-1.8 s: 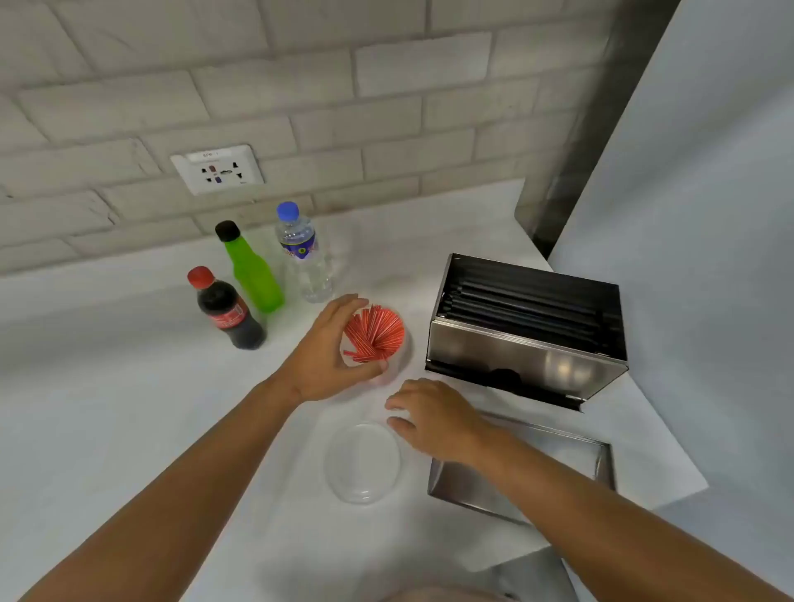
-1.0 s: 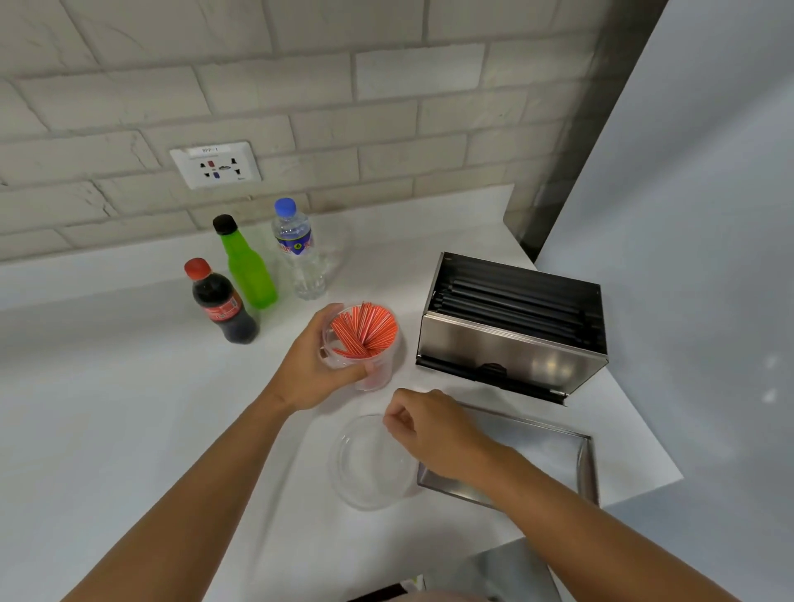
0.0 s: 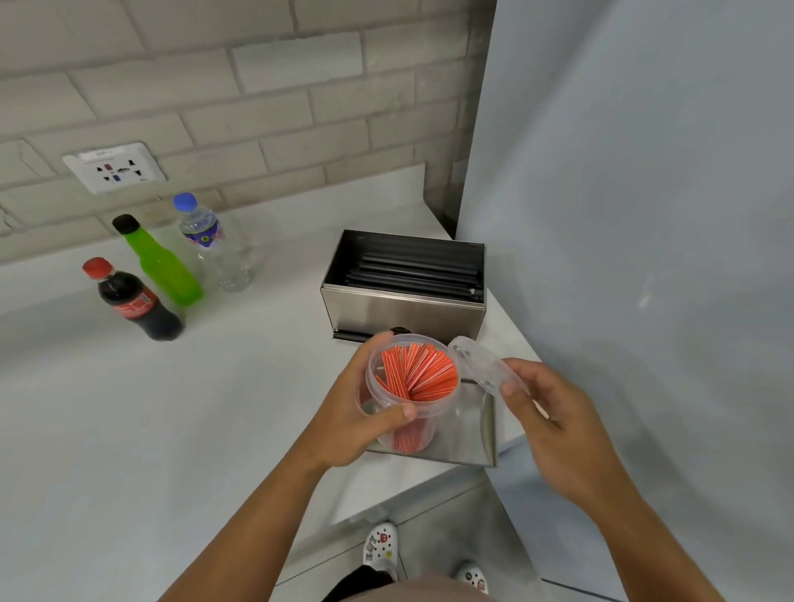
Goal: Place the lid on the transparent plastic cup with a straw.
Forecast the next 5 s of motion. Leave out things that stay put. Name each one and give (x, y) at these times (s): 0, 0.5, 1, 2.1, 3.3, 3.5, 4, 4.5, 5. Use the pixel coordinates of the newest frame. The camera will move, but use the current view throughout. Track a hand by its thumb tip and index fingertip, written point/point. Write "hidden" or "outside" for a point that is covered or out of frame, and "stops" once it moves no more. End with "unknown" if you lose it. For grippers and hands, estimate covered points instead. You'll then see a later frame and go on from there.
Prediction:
transparent plastic cup with red straws: (412, 390) (449, 418) (472, 424) (451, 382) (449, 350) (438, 353) (438, 338) (427, 323) (421, 334)
round transparent plastic lid: (489, 369) (478, 370) (485, 367) (457, 316) (496, 315) (479, 321) (487, 310) (468, 293) (448, 300)
left hand: (423, 404)/(394, 338) (468, 390)/(442, 345) (463, 369)/(448, 309) (435, 299)/(438, 293) (427, 311)/(433, 317) (416, 303)/(432, 319) (431, 323)/(418, 298) (395, 283)/(427, 300) (377, 300)/(410, 315)
right hand: (507, 384)/(493, 365) (494, 408)/(485, 370) (500, 398)/(489, 358) (494, 345)/(486, 304) (480, 322)/(470, 262) (449, 335)/(449, 262) (461, 304)/(457, 246) (449, 294)/(444, 236) (470, 259)/(443, 252)

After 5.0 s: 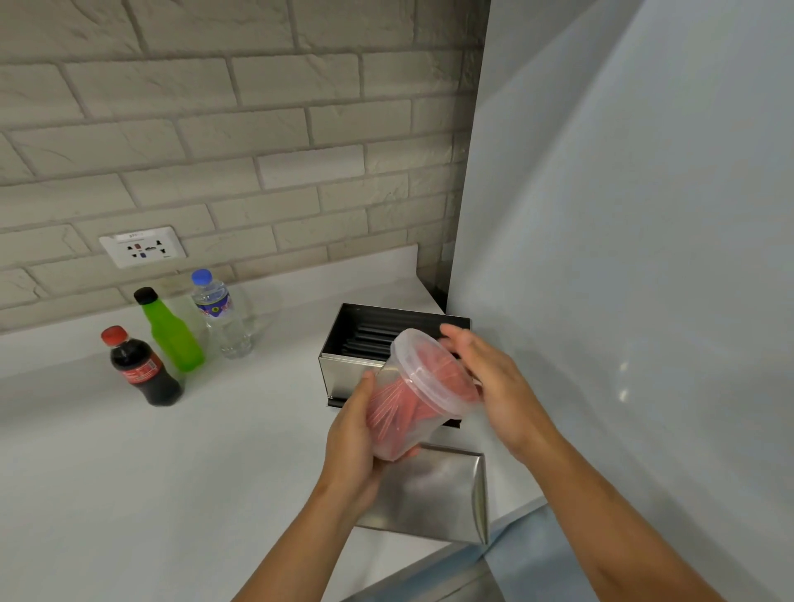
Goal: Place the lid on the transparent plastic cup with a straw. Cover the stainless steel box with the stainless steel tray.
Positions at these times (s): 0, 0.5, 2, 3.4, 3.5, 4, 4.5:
transparent plastic cup with red straws: (412, 402) (424, 407) (310, 411) (250, 408) stops
round transparent plastic lid: (435, 371) (428, 390) (301, 397) (245, 397) stops
stainless steel tray: (414, 492) (414, 492) (414, 492) (409, 489) (412, 491) (411, 491) (410, 456)
left hand: (373, 370)/(402, 384) (415, 391)/(402, 354) (261, 388)/(273, 382) (341, 444)/(344, 431) (355, 455)/(355, 440) (364, 466)/(346, 446) (320, 424)/(341, 423)
right hand: (453, 335)/(432, 328) (457, 368)/(440, 393) (324, 385)/(320, 391) (444, 437)/(447, 421) (466, 453)/(473, 433) (469, 484)/(473, 493) (478, 445)/(477, 432)

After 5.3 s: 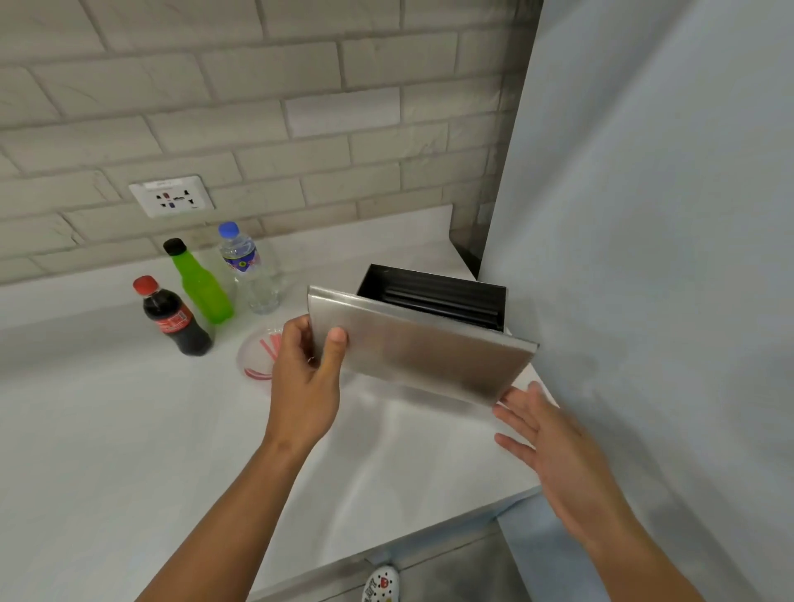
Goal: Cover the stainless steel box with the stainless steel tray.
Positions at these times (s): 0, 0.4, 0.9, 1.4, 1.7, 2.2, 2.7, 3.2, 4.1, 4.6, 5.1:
stainless steel tray: (419, 348) (414, 313) (406, 274) (405, 276) (412, 274) (423, 272) (428, 276) (429, 287) (426, 295) stops
left hand: (339, 327)/(334, 329) (344, 304)/(339, 309) (353, 267)/(349, 287) (360, 273)/(356, 287) (368, 270)/(364, 282) (381, 271)/(370, 278) (385, 277)/(379, 280) (388, 334)/(381, 270) (443, 357)/(461, 320) (453, 334)/(458, 308) (410, 296)/(412, 277)
right hand: (530, 388)/(500, 385) (494, 362)/(496, 342) (476, 309)/(478, 313) (470, 313)/(474, 303) (477, 308)/(479, 302) (477, 293)/(500, 267) (473, 309)/(504, 274) (466, 352)/(490, 291) (487, 351)/(486, 326) (483, 339)/(486, 320) (443, 307)/(459, 280)

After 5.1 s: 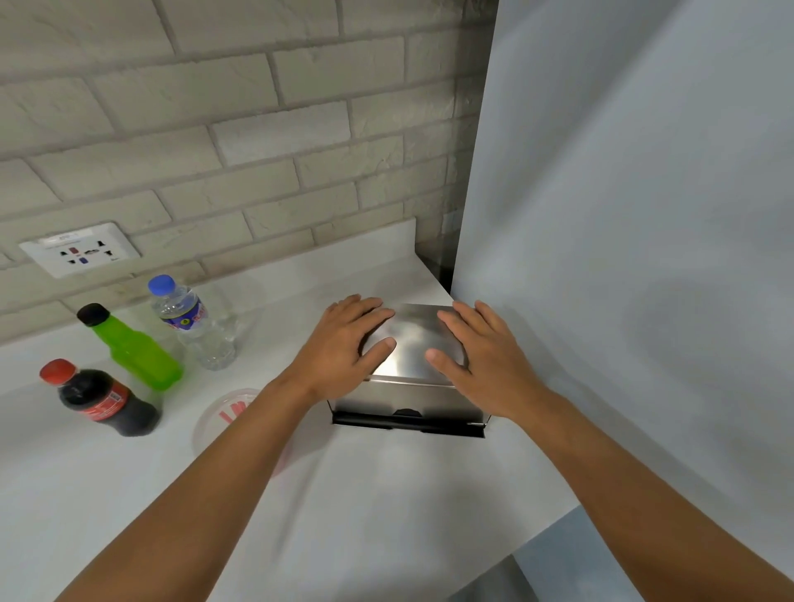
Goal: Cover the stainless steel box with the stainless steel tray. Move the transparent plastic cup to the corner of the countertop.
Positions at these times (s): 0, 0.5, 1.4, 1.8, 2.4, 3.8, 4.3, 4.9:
stainless steel tray: (412, 344) (411, 344) (417, 356) (403, 327) (375, 253) (375, 238) stops
stainless steel dispenser box: (409, 382) (411, 383) (421, 391) (409, 361) (381, 283) (381, 265) stops
left hand: (392, 340)/(388, 314) (373, 357)/(345, 310) (393, 412)/(360, 358) (375, 382)/(358, 335) (355, 295)/(335, 261) (354, 277)/(337, 243) (298, 340)/(286, 312) (216, 467)/(202, 412)
right hand: (431, 350)/(442, 312) (441, 384)/(490, 328) (454, 395)/(465, 337) (443, 357)/(448, 313) (409, 279)/(413, 240) (406, 264)/(412, 224) (370, 320)/(372, 286) (246, 473)/(244, 425)

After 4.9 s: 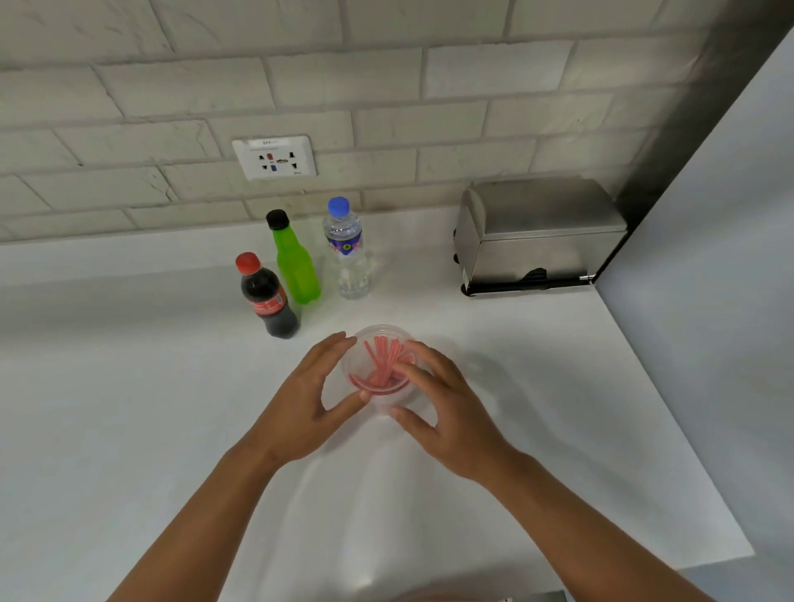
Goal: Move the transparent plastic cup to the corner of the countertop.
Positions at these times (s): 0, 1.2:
transparent plastic cup with red straws: (385, 371) (420, 282)
round transparent plastic lid: (381, 359) (421, 267)
left hand: (370, 391)/(366, 337) (406, 293)/(395, 263)
right hand: (393, 405)/(395, 360) (432, 294)/(428, 285)

